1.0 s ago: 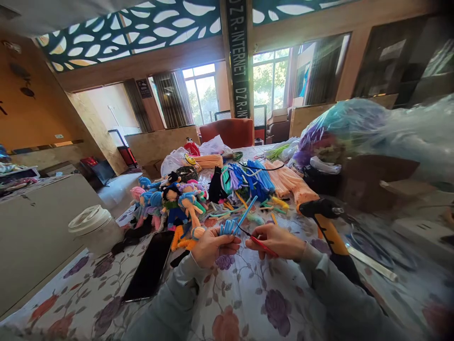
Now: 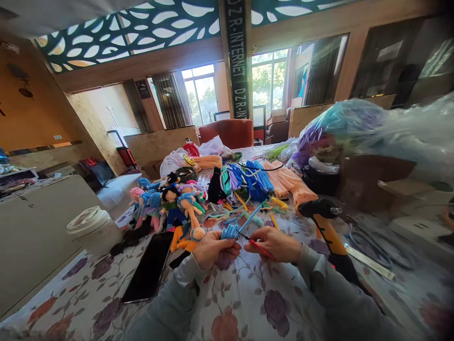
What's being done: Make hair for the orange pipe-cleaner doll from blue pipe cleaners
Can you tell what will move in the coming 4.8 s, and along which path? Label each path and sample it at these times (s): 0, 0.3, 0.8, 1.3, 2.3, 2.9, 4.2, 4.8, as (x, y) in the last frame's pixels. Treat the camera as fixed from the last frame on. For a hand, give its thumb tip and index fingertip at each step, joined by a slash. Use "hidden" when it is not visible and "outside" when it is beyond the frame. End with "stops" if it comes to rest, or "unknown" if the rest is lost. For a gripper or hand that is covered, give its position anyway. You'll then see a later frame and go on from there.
red-handled scissors: (256, 245) (257, 248) (257, 249) (255, 243) (253, 221) (250, 227) (253, 228) (261, 227)
long blue pipe cleaner: (250, 218) (250, 223) (251, 229) (246, 217) (230, 226) (229, 219) (240, 220) (237, 219)
left hand: (239, 239)/(237, 244) (243, 242)/(238, 247) (243, 242)/(239, 250) (241, 240)/(239, 245) (229, 229)/(232, 233) (239, 232)/(240, 234) (244, 239)/(249, 244) (238, 234)/(242, 238)
right hand: (241, 248)/(256, 255) (242, 252)/(258, 259) (245, 252)/(262, 260) (243, 248)/(255, 252) (255, 225)/(252, 221) (241, 229)/(242, 224) (239, 231)/(245, 222) (246, 221)/(249, 228)

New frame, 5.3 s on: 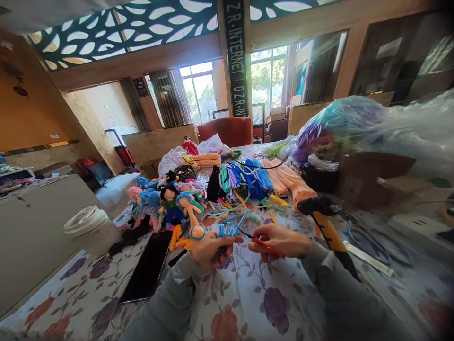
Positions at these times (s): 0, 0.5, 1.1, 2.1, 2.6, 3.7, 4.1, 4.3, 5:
red-handled scissors: (261, 243) (261, 245) (260, 244) (259, 245) (259, 241) (266, 215) (275, 211) (276, 210) (280, 208)
bunch of short blue pipe-cleaner pieces: (224, 230) (228, 233) (226, 232) (227, 233) (223, 227) (230, 231) (225, 214) (237, 206) hidden
long blue pipe cleaner: (240, 223) (244, 226) (243, 226) (244, 225) (240, 221) (245, 231) (258, 227) (260, 227) (262, 224)
left hand: (237, 238)/(242, 243) (238, 241)/(242, 248) (236, 234)/(243, 244) (238, 240)/(243, 246) (233, 233)/(239, 237) (239, 234)/(245, 241) (235, 216)/(235, 224) (246, 209)/(245, 211) (254, 197)/(250, 194)
right hand: (246, 248)/(255, 252) (245, 247)/(254, 254) (245, 248)/(253, 252) (244, 247)/(253, 252) (244, 245)/(251, 247) (253, 215)/(256, 209) (263, 203)/(266, 201) (265, 202)/(268, 202) (269, 198)/(270, 199)

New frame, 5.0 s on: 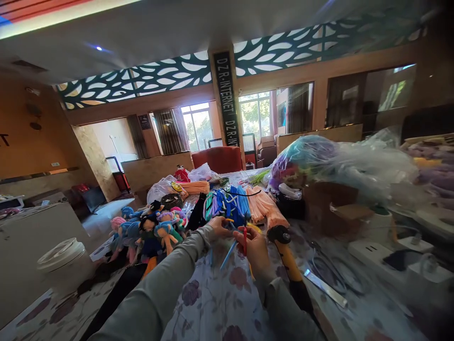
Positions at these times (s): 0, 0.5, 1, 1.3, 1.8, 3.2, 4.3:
red-handled scissors: (245, 239) (243, 243) (243, 243) (245, 241) (243, 239) (236, 267) (236, 264)
long blue pipe cleaner: (228, 255) (228, 259) (226, 259) (229, 257) (229, 258) (221, 243) (225, 248)
left hand: (232, 227)/(230, 223) (213, 243)/(213, 239) (221, 239)/(219, 242) (229, 256)/(223, 258) (229, 264)/(226, 266) (216, 256)/(214, 259) (220, 259)/(217, 261)
right hand: (234, 229)/(239, 230) (231, 234)/(237, 233) (230, 235)/(237, 234) (232, 233)/(239, 231) (231, 234)/(238, 229) (221, 263)/(234, 276) (220, 266)/(235, 271)

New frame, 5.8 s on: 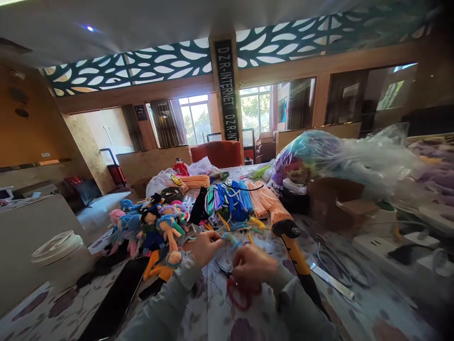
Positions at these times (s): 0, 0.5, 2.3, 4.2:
long blue pipe cleaner: (228, 239) (237, 244) hidden hidden
left hand: (225, 240)/(222, 244) (236, 245)/(232, 248) (249, 228)/(246, 237) (242, 228)/(242, 233)
right hand: (236, 272)/(236, 268) (240, 247)/(243, 249) (253, 219)/(247, 218) unknown

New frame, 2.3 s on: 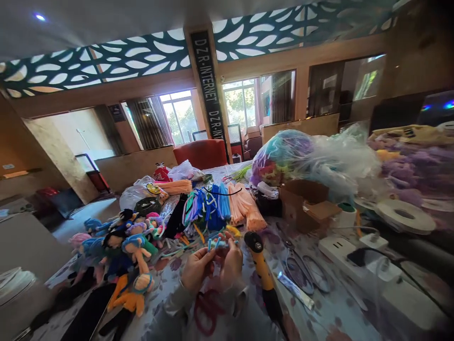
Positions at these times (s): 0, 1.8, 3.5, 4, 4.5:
small pipe-cleaner scraps: (216, 244) (209, 251) (219, 251) (223, 248) (227, 244)
left hand: (218, 248)/(217, 255) (212, 247)/(214, 250) (218, 232)/(217, 230) (213, 227)/(212, 223) (225, 246)/(221, 248)

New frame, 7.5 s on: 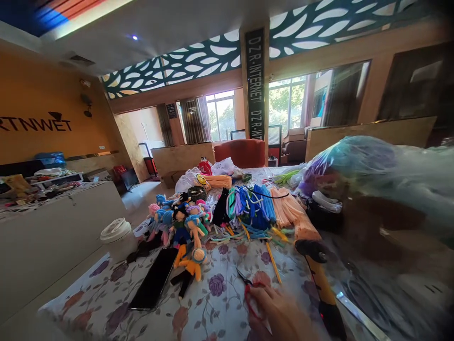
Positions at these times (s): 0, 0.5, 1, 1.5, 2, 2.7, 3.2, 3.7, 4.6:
orange pipe-cleaner doll: (192, 262) (192, 262) (192, 262) (197, 258) (211, 250) (260, 271) (263, 272) (266, 272) (262, 274)
short blue pipe-cleaner piece: hidden hidden hidden hidden (257, 229) (276, 265) (274, 269) (272, 271) (268, 264)
right hand: (260, 317)/(249, 300) (261, 326)/(250, 304) (266, 271)/(260, 269) (257, 231)/(261, 228) (261, 233)/(260, 234) (284, 269)/(283, 272) (283, 272)/(282, 278) (281, 276)/(280, 281) (278, 271)/(274, 270)

